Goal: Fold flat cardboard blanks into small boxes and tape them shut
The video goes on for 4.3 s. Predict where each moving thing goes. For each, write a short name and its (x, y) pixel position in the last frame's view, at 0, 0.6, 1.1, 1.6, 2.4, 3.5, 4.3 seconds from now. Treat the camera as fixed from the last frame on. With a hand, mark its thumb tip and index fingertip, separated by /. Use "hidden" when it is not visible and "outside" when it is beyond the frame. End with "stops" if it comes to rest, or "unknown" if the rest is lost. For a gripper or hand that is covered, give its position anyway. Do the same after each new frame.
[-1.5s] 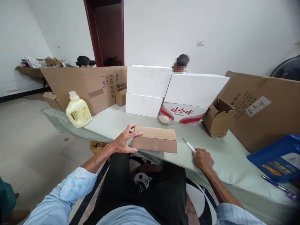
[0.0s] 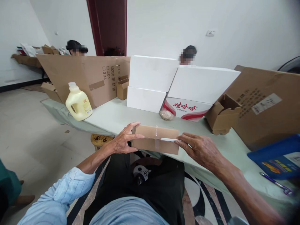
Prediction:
small brown cardboard box: (156, 139) (152, 137) (154, 137) (153, 137) (153, 135) (155, 133) (152, 132)
white utility knife: (172, 141) (194, 135) (188, 148) (193, 151) stops
strip of clear tape: (157, 138) (157, 138) (157, 138) (157, 138) (157, 138) (157, 138) (165, 125)
left hand: (136, 149)/(144, 138) (133, 147)/(141, 135) (133, 148)/(143, 134) (133, 147)/(143, 134) (133, 146)/(143, 132) (151, 133)/(153, 132) (154, 131)/(152, 135)
right hand: (177, 140)/(177, 142) (194, 138)/(195, 141) (189, 142)/(188, 141) (162, 142)/(160, 139) (158, 139)/(154, 139) (160, 132)/(158, 134) (158, 131)/(157, 133)

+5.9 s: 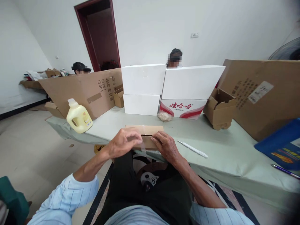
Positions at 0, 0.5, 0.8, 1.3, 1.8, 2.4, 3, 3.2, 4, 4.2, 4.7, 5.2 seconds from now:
small brown cardboard box: (145, 137) (143, 138) (143, 139) (142, 139) (142, 139) (142, 139) (143, 139) (143, 139) (141, 140) (140, 139) (141, 137) (140, 130)
strip of clear tape: (142, 141) (143, 130) (143, 131) (142, 133) (142, 132) (142, 132) (144, 131) (143, 130) (136, 125) (135, 124) (141, 117) (159, 102)
left hand: (142, 140)/(141, 145) (144, 130)/(141, 130) (143, 128)/(141, 129) (142, 129)/(142, 129) (141, 129)/(142, 128) (140, 138)/(142, 135) (143, 134)/(141, 137) (143, 133)/(141, 137) (140, 121)/(137, 124) (139, 118)/(135, 121) (137, 109)/(134, 113) (157, 98)/(151, 102)
right hand: (152, 137)/(152, 141) (152, 139)/(152, 143) (151, 140)/(151, 143) (151, 141)/(150, 143) (150, 141)/(150, 144) (150, 142)/(149, 145) (149, 141)/(149, 144) (150, 140)/(150, 143) (148, 142)/(149, 145) (148, 142)/(149, 145) (147, 138)/(149, 141) (145, 119)/(146, 120)

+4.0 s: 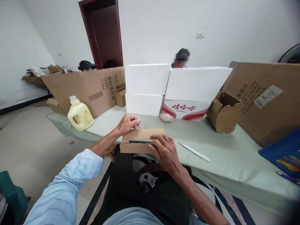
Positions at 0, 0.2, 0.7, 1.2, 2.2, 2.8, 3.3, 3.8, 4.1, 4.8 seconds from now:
small brown cardboard box: (142, 141) (142, 140) (143, 138) (142, 131) (154, 125) (156, 128) (156, 129) (156, 129) (156, 130) (150, 128)
strip of clear tape: (139, 126) (137, 125) (141, 118) (153, 104) (175, 109) hidden hidden hidden hidden hidden
left hand: (142, 121)/(139, 124) (141, 118)/(137, 121) (140, 109)/(136, 113) (160, 99)/(154, 102) (175, 107)/(173, 109) (172, 119)/(169, 121) (172, 119)/(172, 118) (171, 123)/(173, 118) (170, 125)/(172, 118) (163, 109)/(163, 108)
right hand: (149, 144)/(151, 146) (149, 144)/(151, 146) (149, 139)/(151, 142) (147, 119)/(148, 120) (153, 126)/(157, 126) (153, 128)/(156, 127) (153, 128)/(156, 128) (151, 129)/(155, 129) (151, 130)/(155, 130) (153, 127)/(154, 126)

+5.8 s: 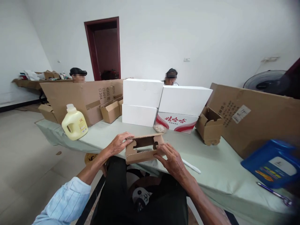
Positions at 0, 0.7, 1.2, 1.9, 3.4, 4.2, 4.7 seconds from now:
small brown cardboard box: (145, 149) (142, 150) (144, 146) (142, 145) (187, 140) (229, 131) (227, 125)
left hand: (132, 140)/(135, 137) (123, 156)/(136, 144) (124, 155)/(132, 140) (123, 150)/(124, 137) (135, 137)/(129, 127) (131, 152)/(129, 149) (135, 153)/(131, 152)
right hand: (156, 153)/(156, 151) (154, 161)/(148, 149) (160, 153)/(158, 138) (158, 150)/(161, 144) (201, 167)/(208, 181) (234, 147)/(230, 148) (226, 137)/(224, 140)

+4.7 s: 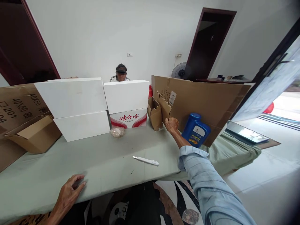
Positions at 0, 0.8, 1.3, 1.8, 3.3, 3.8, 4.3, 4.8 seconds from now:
small brown cardboard box: (37, 134) (37, 134) (37, 134) (37, 134) (41, 130) (30, 139) (69, 165) (83, 179)
left hand: (86, 179)/(83, 178) (86, 181)/(85, 179) (86, 181)/(85, 180) (85, 180)/(85, 179) (38, 134)/(24, 125) (17, 144)/(17, 145) (25, 195)/(23, 201) outside
right hand: (167, 119)/(166, 121) (162, 121)/(164, 120) (161, 122)/(163, 121) (162, 128)/(163, 126) unknown

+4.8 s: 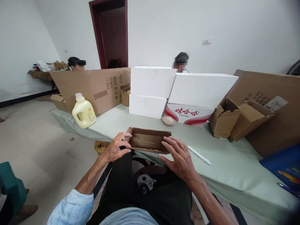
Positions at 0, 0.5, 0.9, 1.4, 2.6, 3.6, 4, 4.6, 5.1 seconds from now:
white utility knife: (198, 154) (198, 154) (198, 154) (198, 154) (195, 153) (176, 142) (160, 144) stops
left hand: (130, 148)/(131, 149) (128, 146)/(131, 139) (127, 141)/(130, 137) (127, 153)/(131, 132) (137, 150)/(136, 129) (136, 153)/(136, 136) (136, 154)/(136, 138) stops
right hand: (161, 154)/(161, 142) (163, 155)/(163, 158) (163, 153)/(163, 155) (171, 137)/(174, 142) (180, 144)/(179, 142) (178, 145)/(173, 140) (165, 149)/(160, 144) (162, 146)/(158, 144) (161, 144)/(159, 144)

